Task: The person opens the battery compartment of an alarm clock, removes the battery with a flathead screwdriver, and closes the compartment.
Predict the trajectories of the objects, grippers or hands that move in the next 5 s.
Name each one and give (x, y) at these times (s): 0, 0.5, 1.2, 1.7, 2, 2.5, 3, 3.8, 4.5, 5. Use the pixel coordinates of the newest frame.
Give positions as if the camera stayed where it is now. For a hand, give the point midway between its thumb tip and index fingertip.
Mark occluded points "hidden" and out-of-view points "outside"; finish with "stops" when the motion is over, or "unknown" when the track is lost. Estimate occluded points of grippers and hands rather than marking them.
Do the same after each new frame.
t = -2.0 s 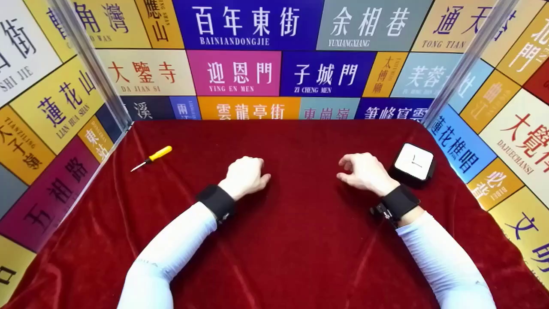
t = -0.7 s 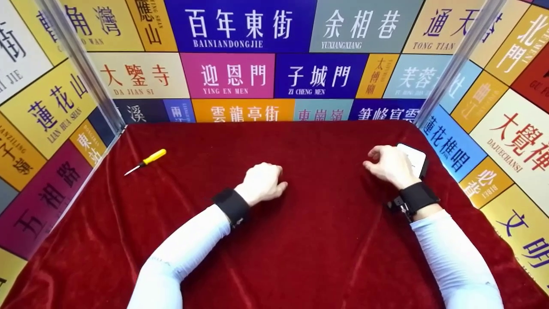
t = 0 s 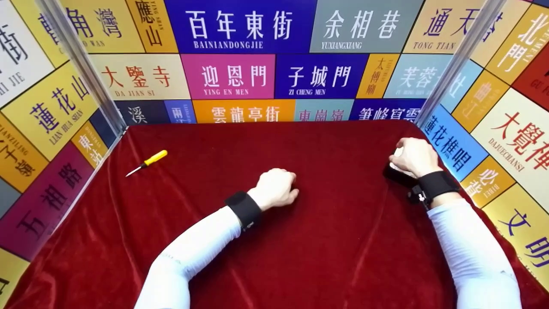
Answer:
black alarm clock with white face: (405, 165) (405, 165) (405, 165) (407, 165) (407, 165) (404, 167) (407, 167) (405, 163) (390, 165) (374, 163)
left hand: (297, 184) (305, 186) (312, 186) (311, 185) (311, 186) (311, 185) (314, 186) (329, 187) (340, 185) (343, 178)
right hand: (399, 148) (412, 150) (415, 150) (415, 153) (416, 153) (416, 155) (419, 152) (417, 147) (399, 151) (383, 149)

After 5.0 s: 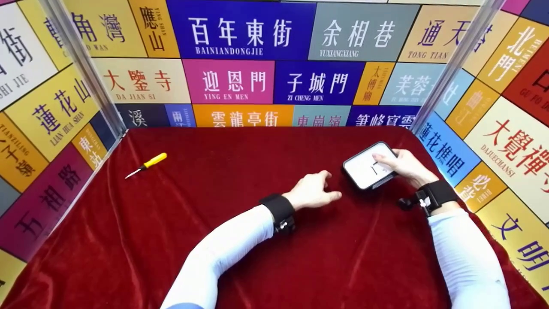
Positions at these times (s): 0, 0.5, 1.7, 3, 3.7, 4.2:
black alarm clock with white face: (371, 167) (356, 167) (330, 171) (304, 179) (294, 179) (292, 181)
left hand: (340, 181) (337, 172) (320, 162) (295, 169) (285, 169) (284, 171)
right hand: (379, 154) (367, 152) (346, 158) (326, 171) (315, 184) (310, 184)

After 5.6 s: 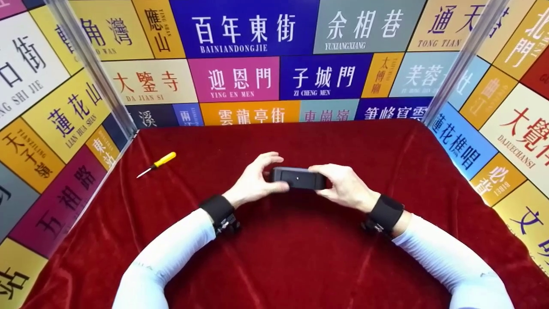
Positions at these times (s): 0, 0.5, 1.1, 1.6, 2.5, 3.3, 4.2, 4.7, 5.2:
left hand: (291, 169) (290, 174) (289, 172) (290, 164) (294, 172) (292, 177) (293, 182) stops

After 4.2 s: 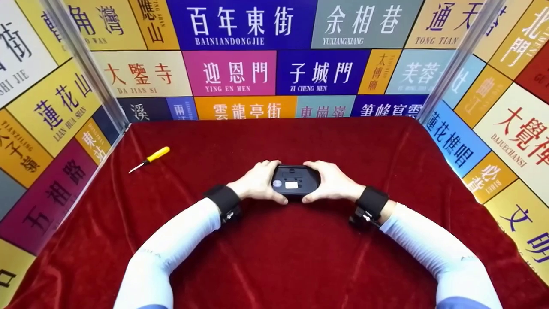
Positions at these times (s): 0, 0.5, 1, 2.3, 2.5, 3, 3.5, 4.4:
right hand: (309, 179) (309, 178) (305, 172) (296, 170) (296, 170) (298, 170) (299, 168) (307, 162)

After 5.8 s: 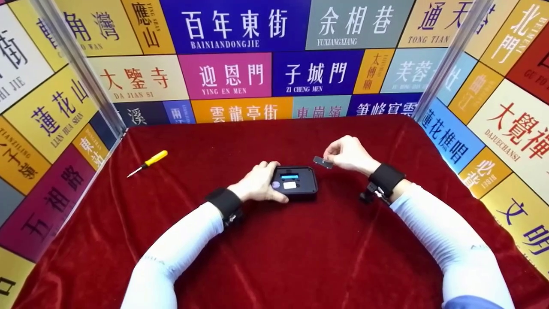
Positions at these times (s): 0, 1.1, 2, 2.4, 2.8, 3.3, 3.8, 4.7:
small black battery cover: (323, 162) (345, 161) (351, 168) (353, 171) (353, 171) (351, 171) (350, 170) hidden
left hand: (289, 179) (288, 179) (283, 178) (282, 178) (282, 178) (282, 179) (282, 178) (274, 177)
right hand: (332, 155) (354, 155) (359, 162) (361, 165) (362, 167) (361, 165) (357, 164) (349, 162)

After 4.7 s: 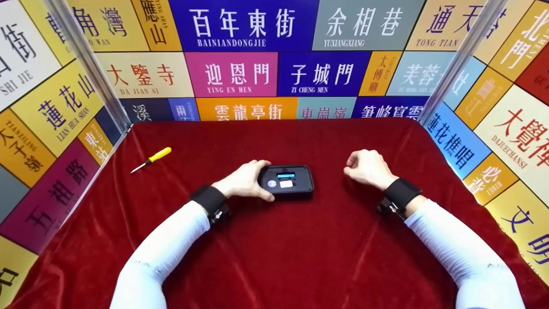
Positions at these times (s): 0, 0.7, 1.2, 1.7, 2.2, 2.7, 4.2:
left hand: (277, 177) (262, 175) (248, 167) (234, 163) (215, 153) (200, 148) (173, 154)

